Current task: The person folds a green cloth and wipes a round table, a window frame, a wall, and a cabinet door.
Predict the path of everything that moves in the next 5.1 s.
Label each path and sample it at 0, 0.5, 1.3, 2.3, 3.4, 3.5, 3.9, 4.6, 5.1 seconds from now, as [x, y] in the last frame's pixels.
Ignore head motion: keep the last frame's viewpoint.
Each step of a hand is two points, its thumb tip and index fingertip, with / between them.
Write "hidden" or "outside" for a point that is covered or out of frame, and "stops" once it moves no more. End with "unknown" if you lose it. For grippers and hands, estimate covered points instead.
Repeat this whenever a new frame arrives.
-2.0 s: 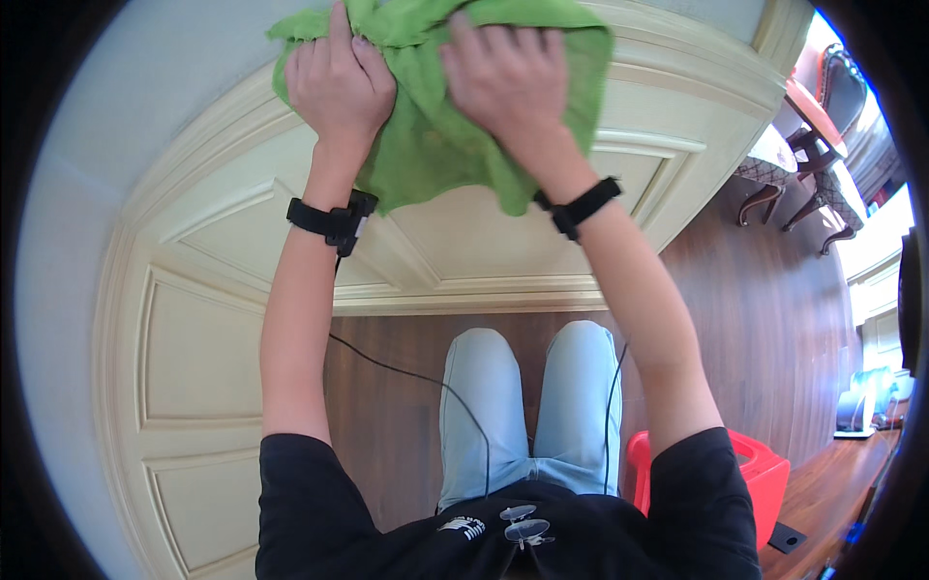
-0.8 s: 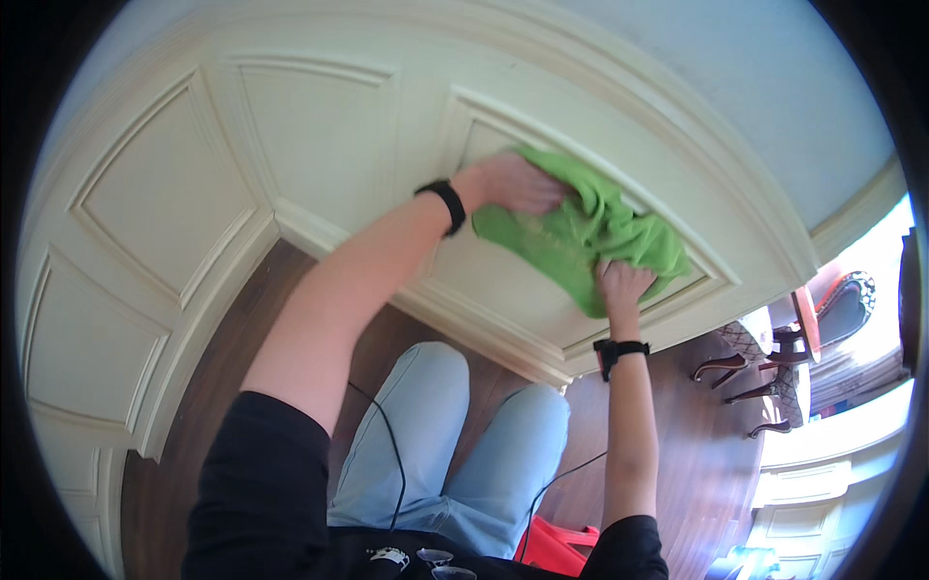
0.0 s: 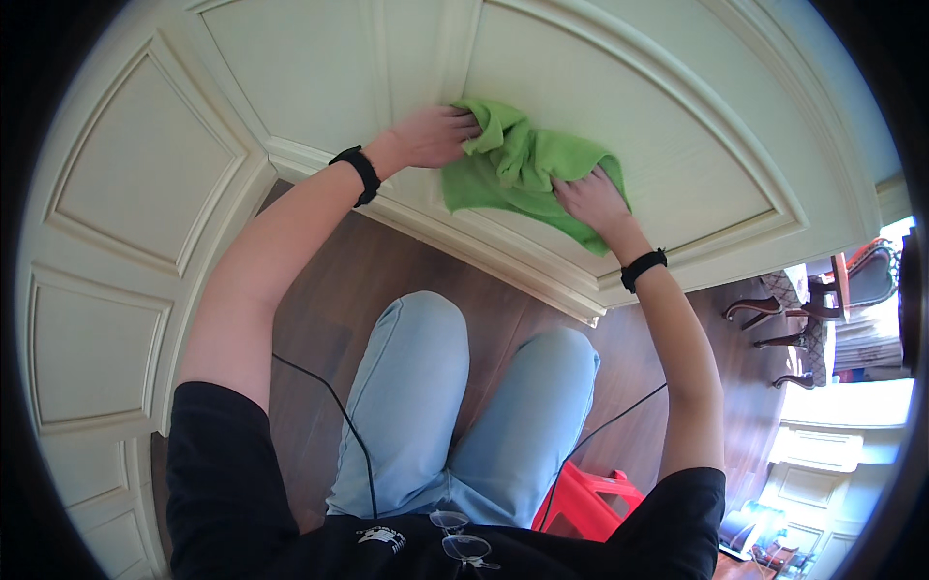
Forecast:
green cloth: [530, 171] [578, 203] [590, 246] outside [806, 170] [804, 183] [763, 236] [649, 281] [668, 293]
left hand: [461, 149]/[480, 138] [518, 185]/[532, 175] [547, 241]/[561, 234] outside [808, 160]/[848, 136] [814, 170]/[852, 154] [779, 223]/[797, 211] [642, 266]/[656, 266] [642, 289]/[648, 286]
right hand: [561, 190]/[549, 169] [605, 214]/[613, 196] [603, 269]/[610, 251] [513, 8]/[529, 11] [820, 180]/[846, 186] [810, 185]/[839, 189] [742, 215]/[769, 216] [613, 270]/[635, 266] [648, 293]/[663, 287]

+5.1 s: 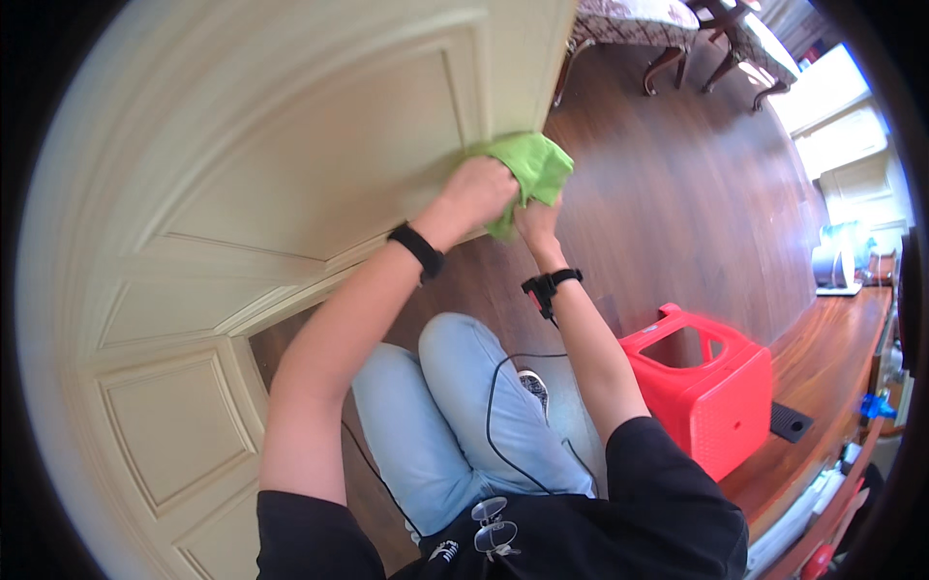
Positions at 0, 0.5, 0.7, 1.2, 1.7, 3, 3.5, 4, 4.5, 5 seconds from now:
green cloth: [531, 167] [502, 280] outside hidden hidden hidden hidden hidden hidden hidden
left hand: [499, 193]/[504, 183] [279, 408]/[278, 307] unknown
right hand: [518, 182]/[525, 163] [636, 218]/[661, 254] [793, 336]/[806, 396] unknown

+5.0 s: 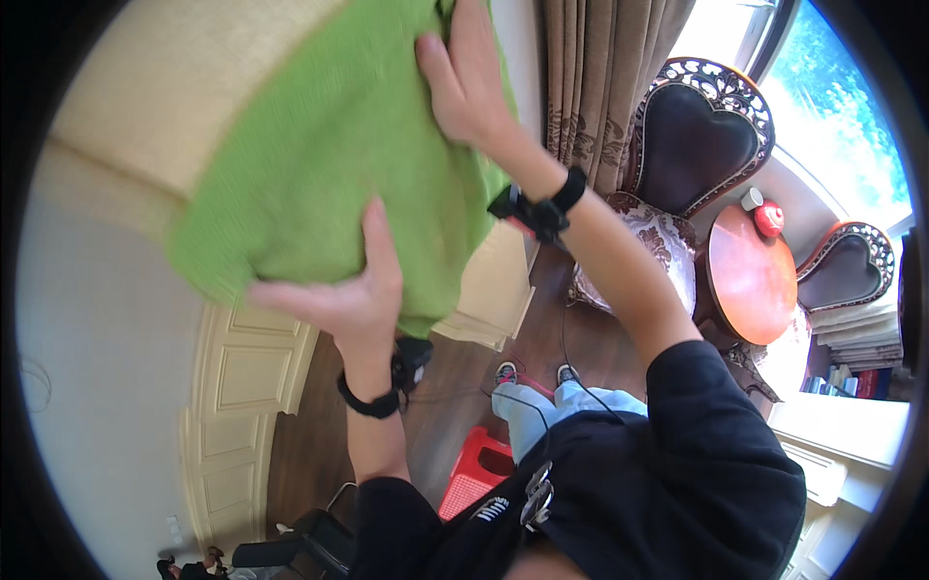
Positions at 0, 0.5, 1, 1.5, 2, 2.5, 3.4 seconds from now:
green cloth: [356, 159] [481, 271] [392, 208] [277, 162] [402, 201] [494, 307] [648, 401]
left hand: [373, 201]/[224, 243] [469, 312]/[434, 302] [410, 236]/[324, 242] unknown
right hand: [421, 48]/outside [486, 244]/[509, 210] [426, 138]/[473, 71] unknown

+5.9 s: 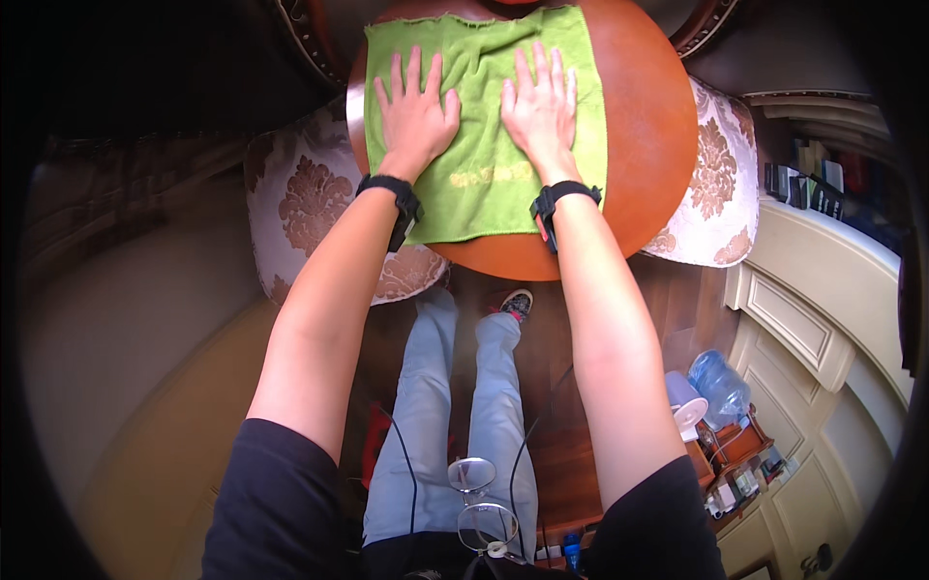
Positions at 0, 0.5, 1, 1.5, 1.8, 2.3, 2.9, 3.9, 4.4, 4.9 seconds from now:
green cloth: [479, 123] [572, 189] [594, 139] [597, 60] [598, 62] [599, 80] [574, 182] [431, 117] [425, 106] [531, 248]
left hand: [450, 95]/[437, 57] [556, 215]/[556, 170] [584, 120]/[589, 82] [594, 26]/outside [589, 9]/outside [591, 35]/[582, 6] [539, 204]/[534, 165] [393, 106]/[378, 82] [344, 83]/[325, 86] [468, 226]/[450, 224]
right hand: [507, 81]/[522, 49] [584, 213]/[595, 182] [612, 131]/[625, 105] [614, 36]/[624, 21] [612, 19]/[620, 11] [617, 46]/[631, 26] [596, 210]/[605, 172] [425, 86]/[416, 66] [422, 37]/[434, 12] [544, 213]/[554, 205]

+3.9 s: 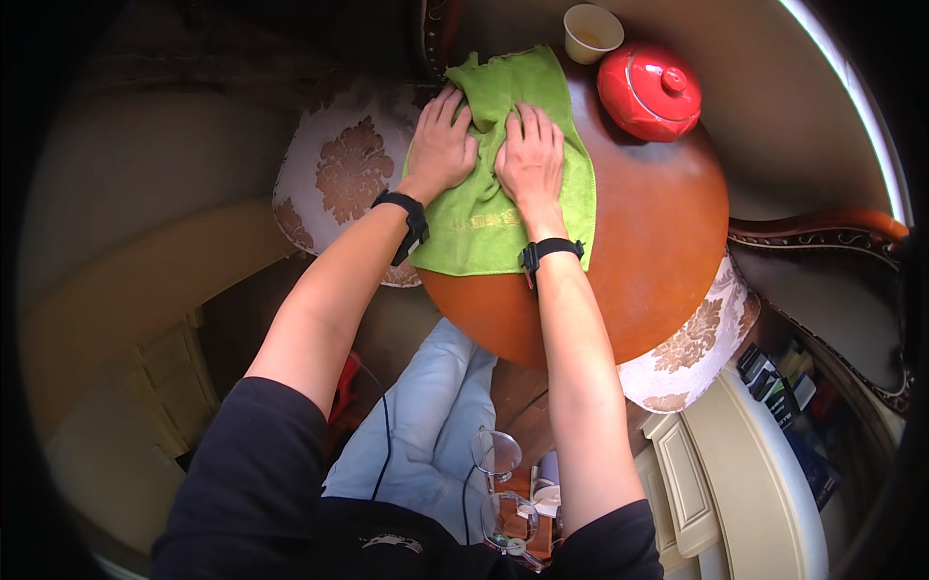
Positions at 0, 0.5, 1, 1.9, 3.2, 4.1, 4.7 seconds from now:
green cloth: [493, 167] [495, 153] [501, 316] [652, 561] [767, 534] [775, 577] [770, 547]
left hand: [469, 135]/[471, 104] [443, 86]/[426, 74] [465, 269]/[452, 258] [665, 544]/[677, 537] [797, 524]/[808, 536] unknown
right hand: [506, 138]/[511, 115] [534, 93]/[561, 76] [528, 299]/[540, 297] [659, 568]/[666, 567] [715, 579]/outside unknown

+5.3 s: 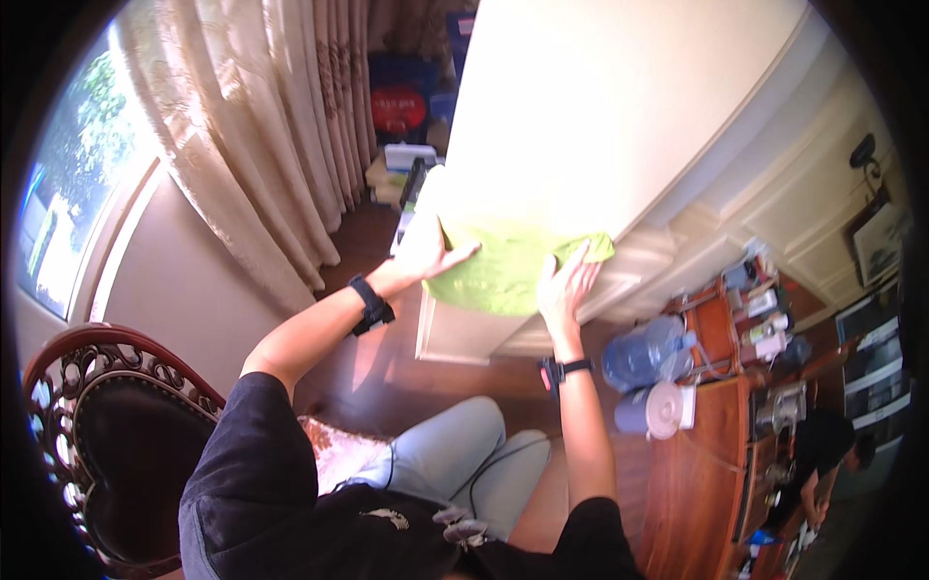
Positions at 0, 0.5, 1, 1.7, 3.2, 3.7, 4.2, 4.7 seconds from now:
green cloth: [508, 264] [633, 23] [579, 144] [559, 142] hidden hidden [566, 195] [519, 234]

